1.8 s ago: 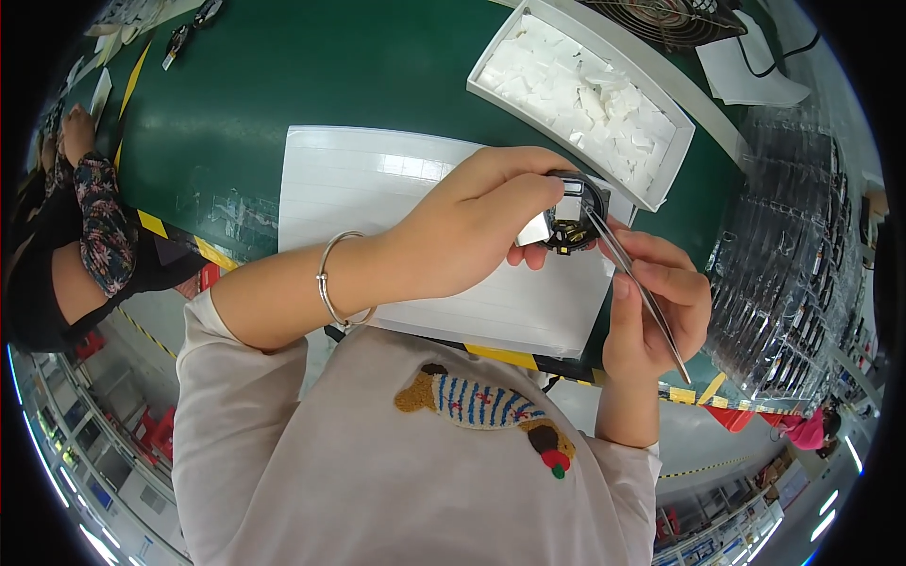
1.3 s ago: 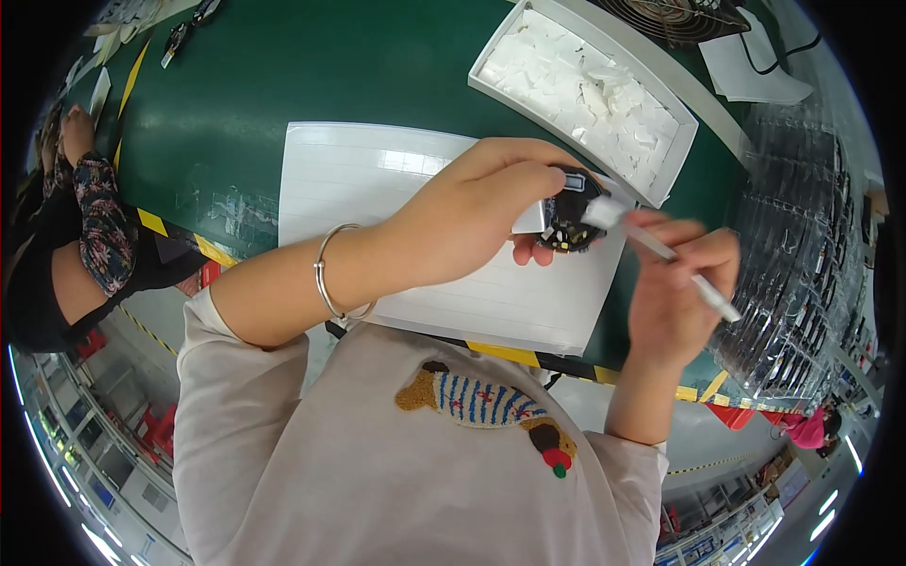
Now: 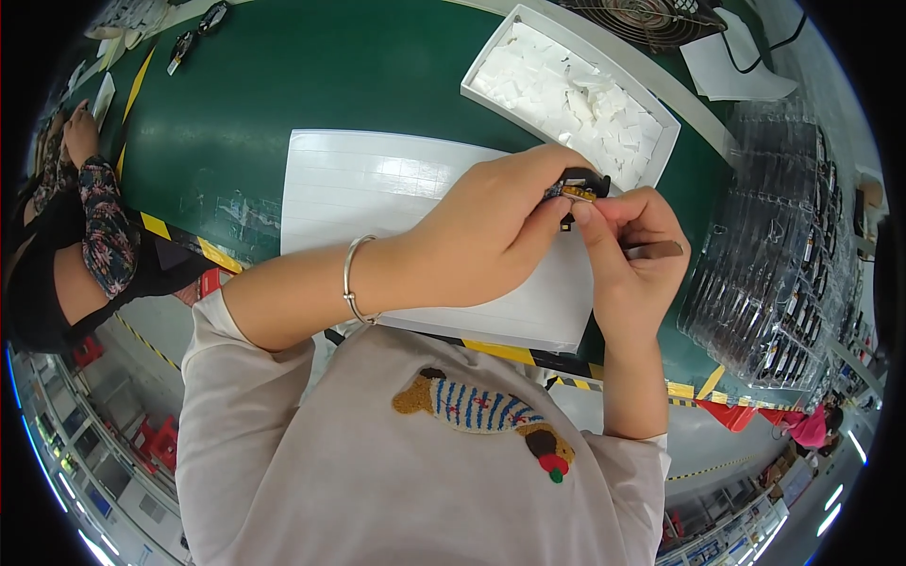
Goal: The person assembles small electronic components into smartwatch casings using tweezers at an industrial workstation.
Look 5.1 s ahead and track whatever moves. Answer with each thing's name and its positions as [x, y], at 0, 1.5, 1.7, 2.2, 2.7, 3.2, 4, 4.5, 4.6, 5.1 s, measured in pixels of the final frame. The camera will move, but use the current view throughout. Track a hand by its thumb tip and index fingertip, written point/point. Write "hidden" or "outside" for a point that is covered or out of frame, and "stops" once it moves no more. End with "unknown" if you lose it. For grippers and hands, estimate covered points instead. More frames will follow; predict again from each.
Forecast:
metal tweezers: [651, 250] [716, 201] [715, 204] [727, 219] [715, 240] [652, 233] [649, 233] [654, 271] [644, 276] [651, 241]
black smartwatch casing: [578, 192] [676, 215] stops
black smartwatch casing: hidden outside [274, 8] [351, 14] [469, 129] [530, 192] [542, 211] [533, 204] [534, 200] [550, 203]
left hand: [556, 202]/[587, 175] [271, 7]/outside [277, 20]/outside [377, 30]/[369, 10] [484, 99]/[505, 114] [537, 180]/[540, 176] [530, 216]/[567, 186] [546, 206]/[555, 199] [551, 199]/[559, 198] [526, 194]/[569, 176]
right hand: [573, 209]/[592, 210] [692, 200]/[710, 190] [689, 199]/[703, 194] [726, 208]/[712, 193] [719, 224]/[681, 217] [629, 220]/[639, 211] [632, 223]/[638, 214] [629, 258]/[641, 243] [627, 267]/[643, 250] [638, 237]/[644, 222]

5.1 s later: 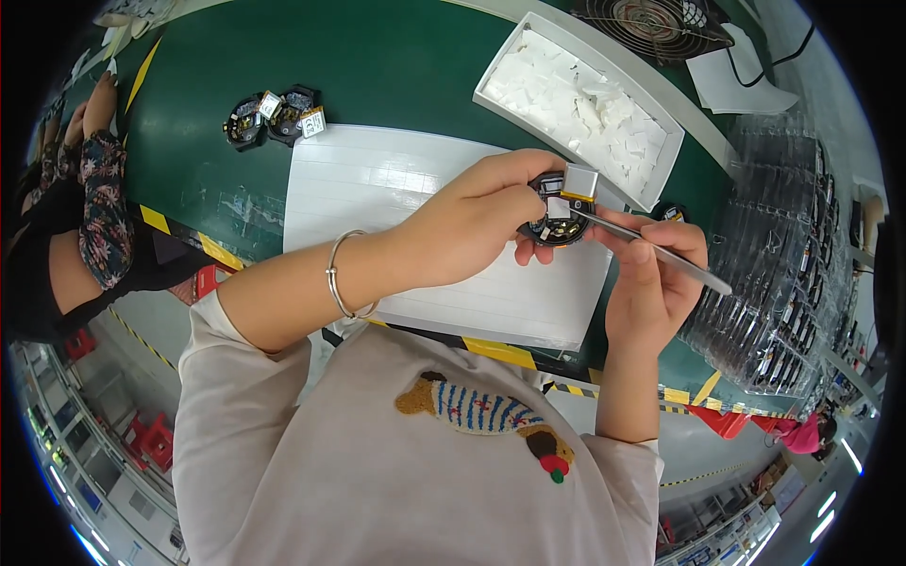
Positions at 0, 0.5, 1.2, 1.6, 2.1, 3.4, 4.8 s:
metal tweezers: [654, 249] [622, 215] [641, 238] [628, 237] [615, 213] [701, 214] [649, 252]
black smartwatch casing: [558, 209] [554, 212] [561, 208] [561, 207] [558, 226] [668, 211] [674, 221]
black smartwatch casing: [294, 115] [294, 115] [294, 115] [294, 115] [294, 115] [302, 106] [551, 207]
left hand: [535, 200]/[576, 183] [536, 209]/[572, 185] [543, 208]/[572, 193] [544, 221]/[574, 192] [549, 242]/[548, 220] [288, 107]/[316, 66] [538, 215]/[575, 190]
right hand: [642, 245]/[648, 231] [616, 209]/[606, 168] [571, 221]/[589, 227] [565, 215]/[585, 224] [561, 229]/[577, 222] [686, 222]/[696, 218] [632, 240]/[642, 234]

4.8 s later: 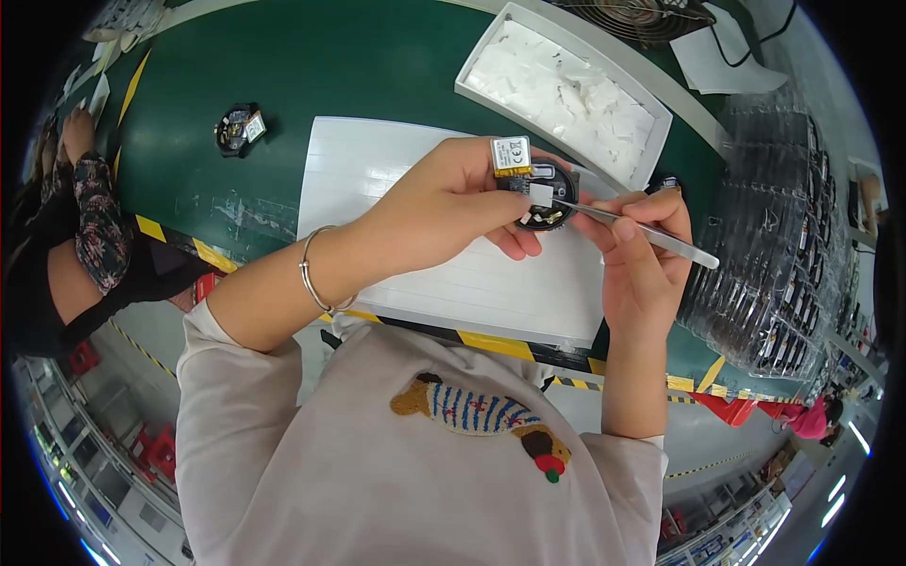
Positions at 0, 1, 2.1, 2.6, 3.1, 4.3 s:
metal tweezers: [640, 232] [609, 271] [630, 239] [528, 244] [608, 220] [595, 200]
black smartwatch casing: [539, 194] [527, 190] [536, 190] [524, 222] [533, 178] [545, 213]
left hand: [524, 201]/[562, 175] [534, 197]/[546, 178] [510, 183]/[554, 173] [527, 203]/[544, 212] [526, 172]/[556, 163] [522, 228]/[522, 204]
right hand: [621, 221]/[632, 215] [576, 248]/[598, 239] [612, 235]/[628, 223] [554, 207]/[531, 164] [556, 204]/[573, 203] [530, 216]/[556, 223]

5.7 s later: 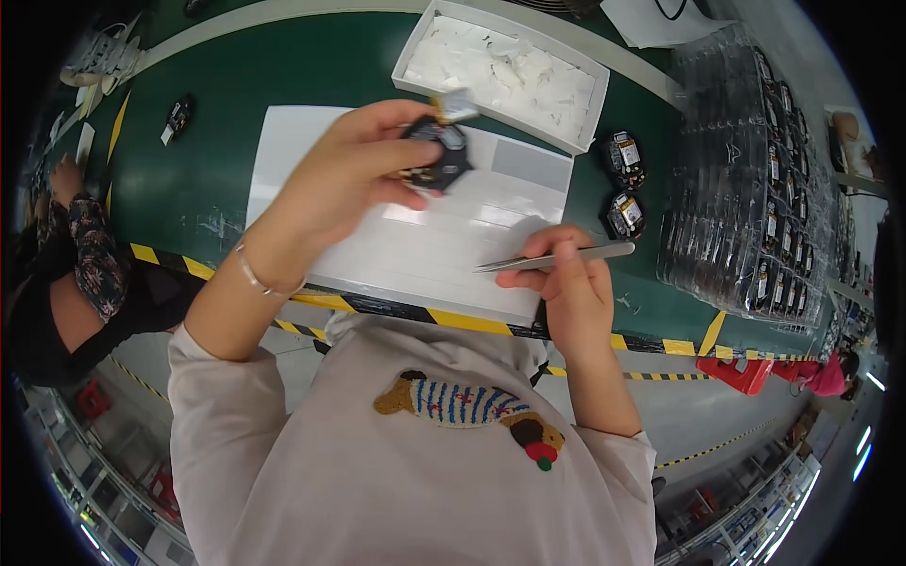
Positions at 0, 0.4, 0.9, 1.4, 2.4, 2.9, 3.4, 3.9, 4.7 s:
metal tweezers: [558, 258] [630, 188] [642, 174] [617, 184] [599, 208] [596, 197] [627, 165] [526, 123] [548, 158]
black smartwatch casing: [435, 153] [497, 172] [499, 167] [513, 153] [507, 153] [505, 151] [502, 148] [504, 164] [498, 140]
small white adhesive square: hidden hidden [562, 203] [526, 150] [505, 148] [506, 148] [535, 139] hidden hidden
left hand: [427, 146]/[437, 121] [504, 162]/[513, 157] [500, 160]/[513, 149] [509, 163]/[534, 132] [483, 150]/[517, 139] [482, 150]/[522, 131] [482, 146]/[524, 125] [492, 146]/[522, 145] [493, 132]/[521, 131]
right hand: [564, 242]/[535, 249] [603, 191]/[608, 176] [617, 176]/[619, 168] [597, 169]/[607, 159] [560, 188]/[582, 177] [562, 185]/[581, 173] [618, 157]/[622, 149] [520, 126]/[499, 103] [530, 145]/[526, 121]

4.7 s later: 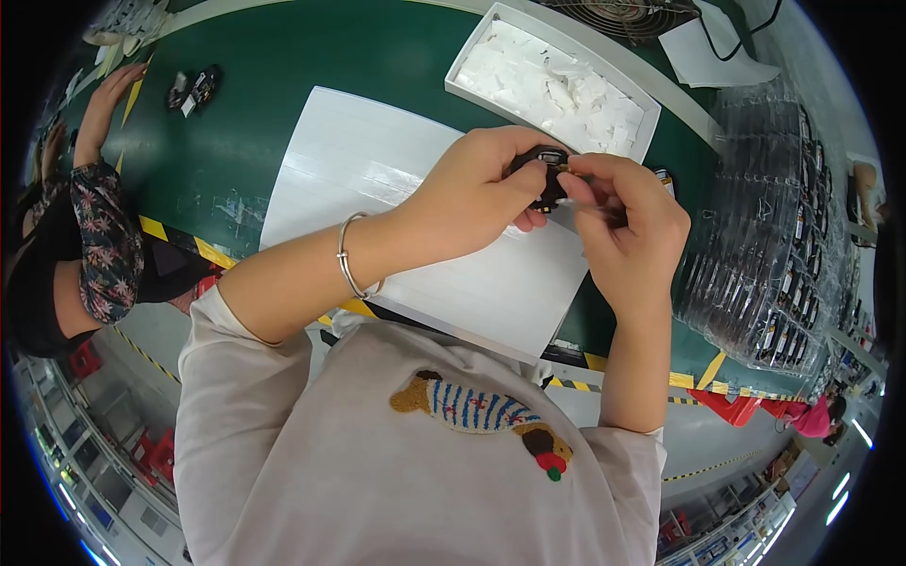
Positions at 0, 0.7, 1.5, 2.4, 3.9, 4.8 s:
metal tweezers: [595, 208] [640, 226] [615, 208] [614, 189] [636, 306] [643, 271]
black smartwatch casing: [544, 177] [559, 172] [564, 211] [561, 183] [678, 242] [678, 242]
black smartwatch casing: [205, 85] [205, 85] [205, 85] [205, 85] [535, 289] [542, 235]
left hand: [540, 169]/[567, 168] [541, 175]/[575, 156] [531, 234]/[532, 211] [516, 211]/[537, 183] [526, 275]/[563, 241] [528, 252]/[569, 215]
right hand: [578, 189]/[579, 166] [562, 188]/[574, 196] [547, 208]/[569, 220] [545, 195]/[563, 213] [612, 282]/[625, 276] [625, 258]/[629, 247]

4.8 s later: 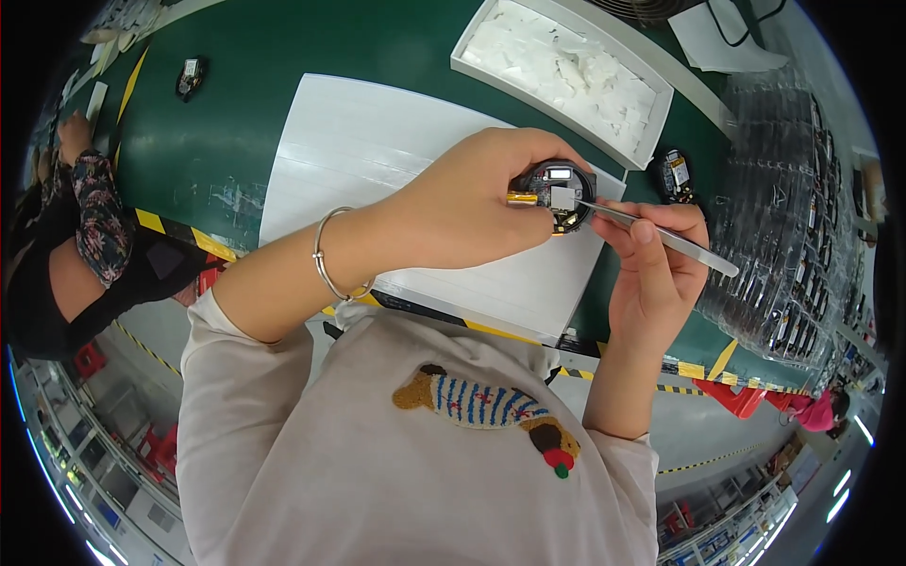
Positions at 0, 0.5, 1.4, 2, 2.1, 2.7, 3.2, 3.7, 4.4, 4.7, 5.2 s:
metal tweezers: [662, 236] [656, 266] [728, 128] [638, 191] [660, 169] [657, 170] [642, 170] [632, 158] [624, 164] [709, 189] [712, 226]
black smartwatch casing: [558, 195] [554, 191] [564, 164] [560, 161] [561, 167] [555, 156] [562, 167] [568, 188] [567, 182] [665, 201] [678, 234]
left hand: [542, 216]/[583, 180] [553, 198]/[570, 188] [535, 151]/[573, 153] [548, 155]/[579, 147] [550, 163]/[578, 153] [549, 139]/[570, 124] [562, 160]/[587, 138] [542, 210]/[557, 166] [558, 201]/[556, 171] [453, 140]/[452, 104] [197, 73]/[187, 63]
right hand: [643, 222]/[647, 212] [630, 246]/[654, 232] [702, 108]/[691, 89] [577, 183]/[593, 177] [583, 173]/[595, 174] [570, 158]/[579, 160] [590, 181]/[602, 179] [574, 187]/[582, 195] [568, 183]/[582, 193] [665, 208]/[669, 214] [696, 228]/[712, 222]

